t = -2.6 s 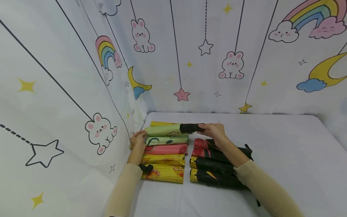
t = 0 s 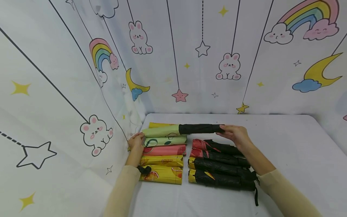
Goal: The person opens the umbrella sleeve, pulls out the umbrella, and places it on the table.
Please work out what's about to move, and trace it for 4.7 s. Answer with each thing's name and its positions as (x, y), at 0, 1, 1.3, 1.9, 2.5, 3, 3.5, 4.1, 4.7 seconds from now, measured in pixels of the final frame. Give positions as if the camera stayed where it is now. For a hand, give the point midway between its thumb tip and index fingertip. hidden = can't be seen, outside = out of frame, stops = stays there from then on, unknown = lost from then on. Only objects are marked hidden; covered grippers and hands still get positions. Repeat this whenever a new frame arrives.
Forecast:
black folded umbrella with yellow tip: (200, 128) (214, 131) (218, 134) (221, 138) (215, 139) (212, 137) stops
left hand: (143, 133) (144, 133) (143, 133) (144, 132) (145, 131) (143, 128) (142, 124) (147, 123) (148, 128)
right hand: (223, 127) (237, 130) (239, 133) (245, 136) (242, 140) (236, 133) (216, 128) (200, 128) (192, 131)

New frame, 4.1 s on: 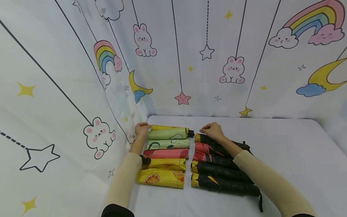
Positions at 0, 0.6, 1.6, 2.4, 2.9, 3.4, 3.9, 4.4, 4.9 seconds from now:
black folded umbrella with yellow tip: (191, 133) (191, 132) (189, 128) (185, 126) (184, 125) (185, 125) (188, 125) stops
right hand: (202, 131) (194, 134) (192, 129) (186, 125) (187, 123) (191, 122) (194, 122) (197, 122) (200, 122)

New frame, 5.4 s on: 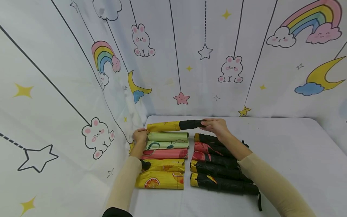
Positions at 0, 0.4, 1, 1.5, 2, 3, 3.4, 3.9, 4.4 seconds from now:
black folded umbrella with yellow tip: (190, 124) (192, 124) (194, 125) (197, 124) (202, 124) (211, 125) (217, 128) (218, 130) (218, 134)
right hand: (204, 121) (206, 121) (211, 122) (217, 121) (225, 122) (238, 124) (242, 127) (243, 130) (242, 134)

